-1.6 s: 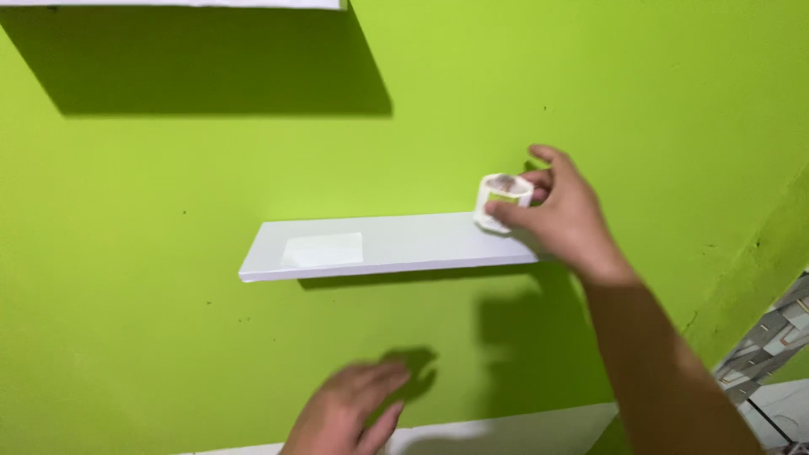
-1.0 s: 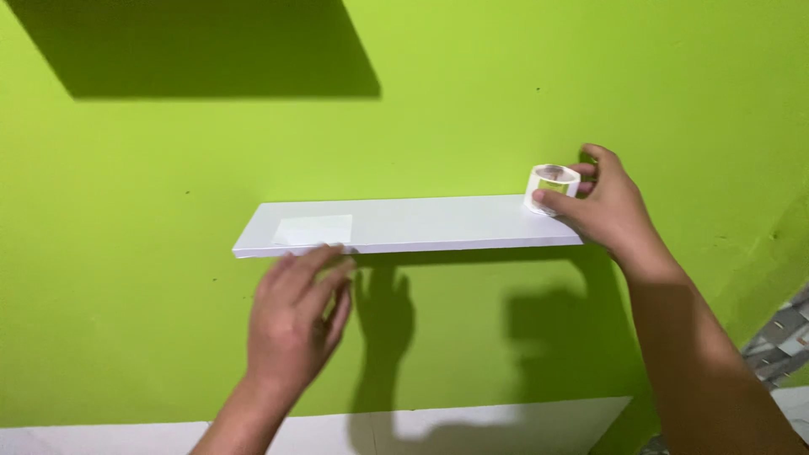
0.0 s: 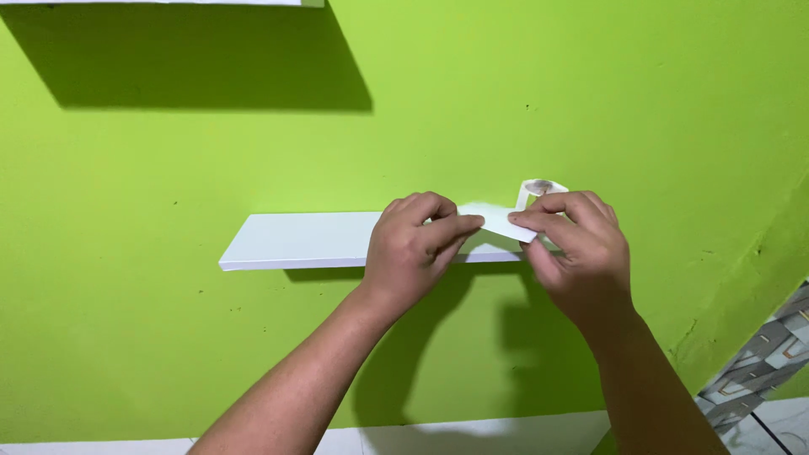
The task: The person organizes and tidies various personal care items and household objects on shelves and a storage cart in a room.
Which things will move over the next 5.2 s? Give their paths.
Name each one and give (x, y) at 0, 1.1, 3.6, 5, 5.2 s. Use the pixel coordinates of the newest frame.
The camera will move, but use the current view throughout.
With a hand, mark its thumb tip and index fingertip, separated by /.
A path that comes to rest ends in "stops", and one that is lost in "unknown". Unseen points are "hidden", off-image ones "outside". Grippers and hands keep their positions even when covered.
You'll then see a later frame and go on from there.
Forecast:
left hand: (466, 233)/(477, 220) (489, 274)/(479, 191) unknown
right hand: (522, 238)/(513, 218) (514, 278)/(515, 210) unknown

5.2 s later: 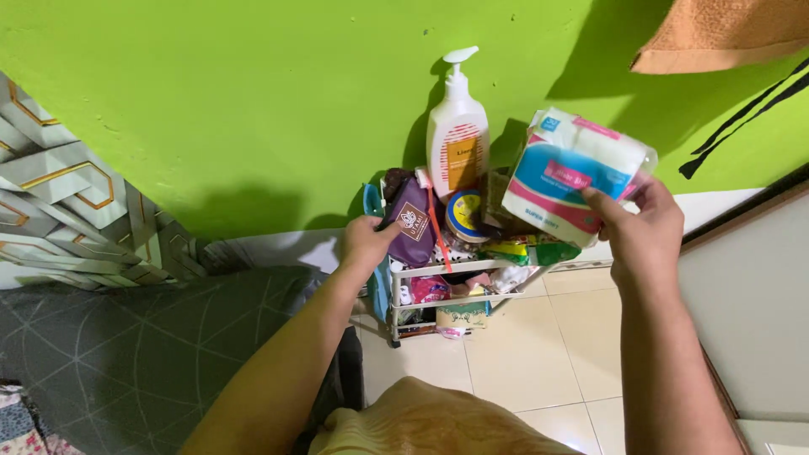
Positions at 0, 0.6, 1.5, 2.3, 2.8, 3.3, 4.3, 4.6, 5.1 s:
white, blue and pink tissue pack: (575, 177) (587, 183) (572, 192) (572, 197) (570, 194) (566, 193) (539, 195) (534, 200) (536, 204)
purple zip pouch: (412, 222) (395, 208) (392, 205) (354, 188) (393, 191) stops
orange toothbrush: (435, 222) (435, 226) (351, 219) (308, 210) (356, 173) (366, 168) (377, 248) stops
left hand: (403, 224)/(386, 225) (439, 215)/(426, 218) (380, 220)/(372, 225) (338, 200)/(324, 205) (373, 190)/(360, 186) (377, 182)/(369, 169) (382, 245)/(384, 245) stops
right hand: (589, 191)/(609, 174) (599, 204)/(620, 183) (587, 215)/(605, 194) (587, 221)/(610, 199) (586, 219)/(609, 197) (582, 220)/(605, 200) (558, 220)/(576, 201) (552, 225)/(570, 205) (554, 228)/(569, 207)

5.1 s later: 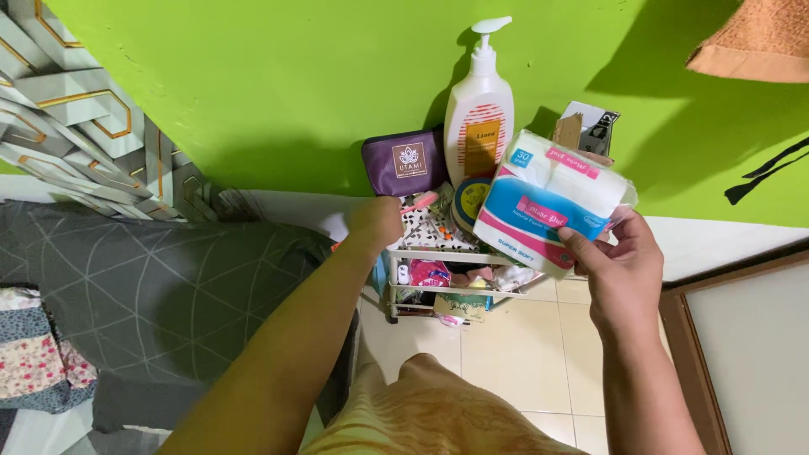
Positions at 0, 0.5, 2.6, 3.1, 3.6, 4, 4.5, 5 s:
white, blue and pink tissue pack: (550, 205) (549, 211) (211, 403) (218, 365) (443, 324) (460, 199) (438, 198) (429, 195)
orange toothbrush: (384, 220) (383, 224) outside (132, 434) (346, 316) (383, 259) (358, 222) (372, 206)
left hand: (393, 224)/(395, 218) (406, 224)/(393, 223) outside (122, 420)/(150, 404) (335, 305)/(357, 299) (383, 258)/(388, 240) (357, 226)/(363, 212) (371, 210)/(378, 199)
right hand: (567, 234)/(588, 214) (568, 235)/(588, 214) (228, 410)/(218, 387) (245, 371)/(247, 342) (457, 342)/(470, 313) (458, 245)/(497, 221) (451, 216)/(483, 186) (444, 225)/(484, 185)

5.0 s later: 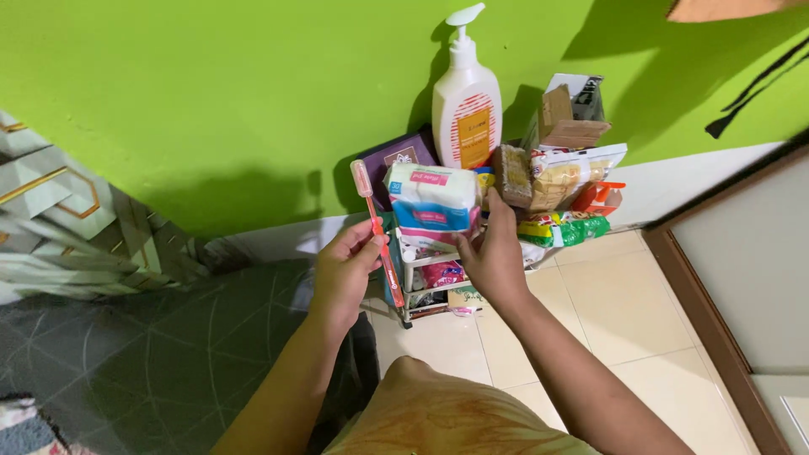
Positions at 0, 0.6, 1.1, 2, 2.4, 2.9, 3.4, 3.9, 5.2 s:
white, blue and pink tissue pack: (434, 209) (450, 199) stops
orange toothbrush: (378, 234) (481, 248) (504, 193) (488, 196) stops
dark clump of hair: hidden hidden hidden hidden hidden (589, 141) (696, 103) (587, 151) (616, 143)
left hand: (377, 238)/(379, 223) (470, 265)/(476, 242) (456, 283)/(459, 264) (451, 294)/(453, 275) (452, 290)/(454, 272) (439, 298)/(440, 280) (481, 273)/(484, 259) (500, 122)/(571, 119) (531, 157)/(529, 140)
right hand: (456, 235)/(488, 187) (490, 237)/(489, 228) (506, 185)/(515, 180) (527, 215)/(523, 196) (512, 211)/(497, 206) (602, 133)/(597, 126) (737, 79)/(721, 79) (621, 131)/(606, 125) (601, 137)/(592, 132)

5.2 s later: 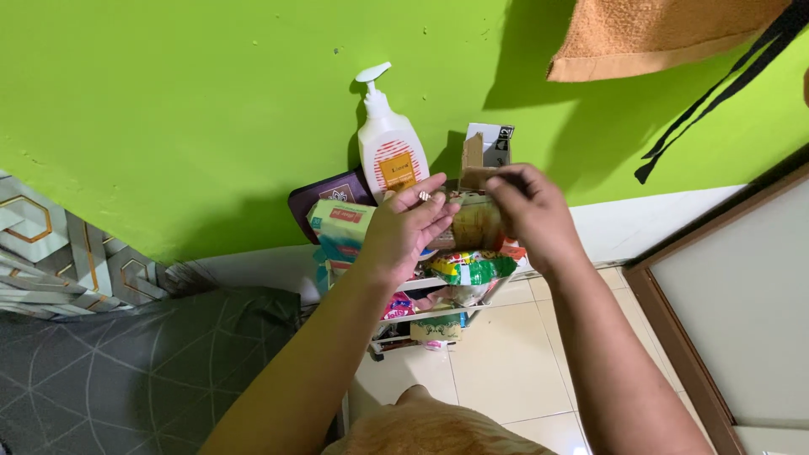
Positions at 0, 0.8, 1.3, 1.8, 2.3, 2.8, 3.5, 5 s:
dark clump of hair: (512, 186) (659, 180) (471, 261) (469, 242) (466, 242) (464, 239) (447, 237) (434, 321)
small metal pin: (425, 197) (424, 187) (427, 201) (431, 216) (430, 221) (426, 221) (408, 219) (409, 301)
left hand: (439, 196)/(445, 180) (426, 189)/(426, 176) (427, 206)/(430, 187) (423, 224)/(428, 207) (421, 227)/(431, 212) (419, 224)/(426, 211) (400, 221)/(408, 212) (397, 354)/(386, 337)
right hand: (497, 180)/(492, 175) (641, 173)/(630, 167) (450, 251)/(438, 249) (444, 227)/(434, 224) (440, 230)/(440, 229) (433, 237)/(433, 230) (415, 232)/(414, 232) (408, 309)/(412, 293)

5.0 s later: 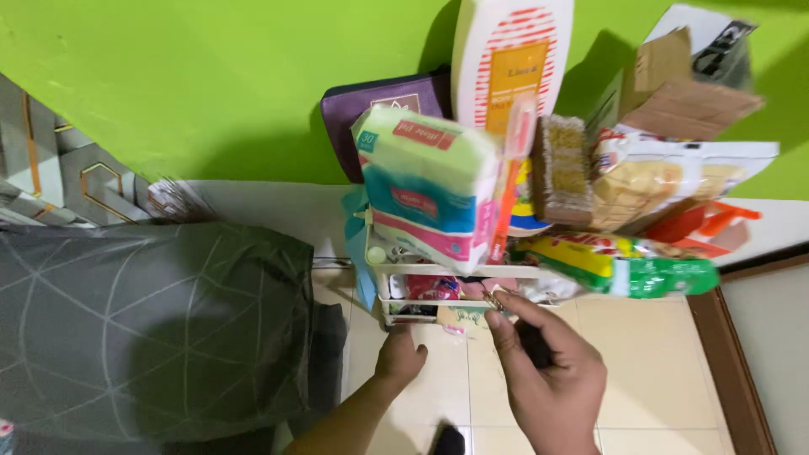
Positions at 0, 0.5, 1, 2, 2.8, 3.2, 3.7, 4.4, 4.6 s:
dark clump of hair: (533, 344) (450, 313) (431, 304) (474, 345) (556, 398) outside (584, 438) hidden hidden
small metal pin: (493, 301) (433, 299) hidden hidden (521, 359) (604, 399) (563, 376) (486, 425) (511, 424)
small green box with barcode label: hidden hidden hidden (427, 347) (467, 370) (495, 403) (466, 385) (439, 405) (430, 404)
left hand: (423, 342)/(412, 318) (413, 307)/(405, 290) (408, 301)/(398, 282) (425, 370)/(413, 332) (455, 424)/(420, 336) (456, 433)/(434, 371) (406, 388)/(414, 363) (374, 398)/(383, 388) (358, 395)/(366, 390)
right hand: (490, 314)/(500, 291) (433, 307)/(433, 301) (423, 304)/(423, 299) (464, 338)/(463, 336) (528, 376)/(524, 362) (616, 421)/(592, 405) (581, 397)/(563, 387) (508, 440)/(493, 430) (523, 439)/(506, 434)

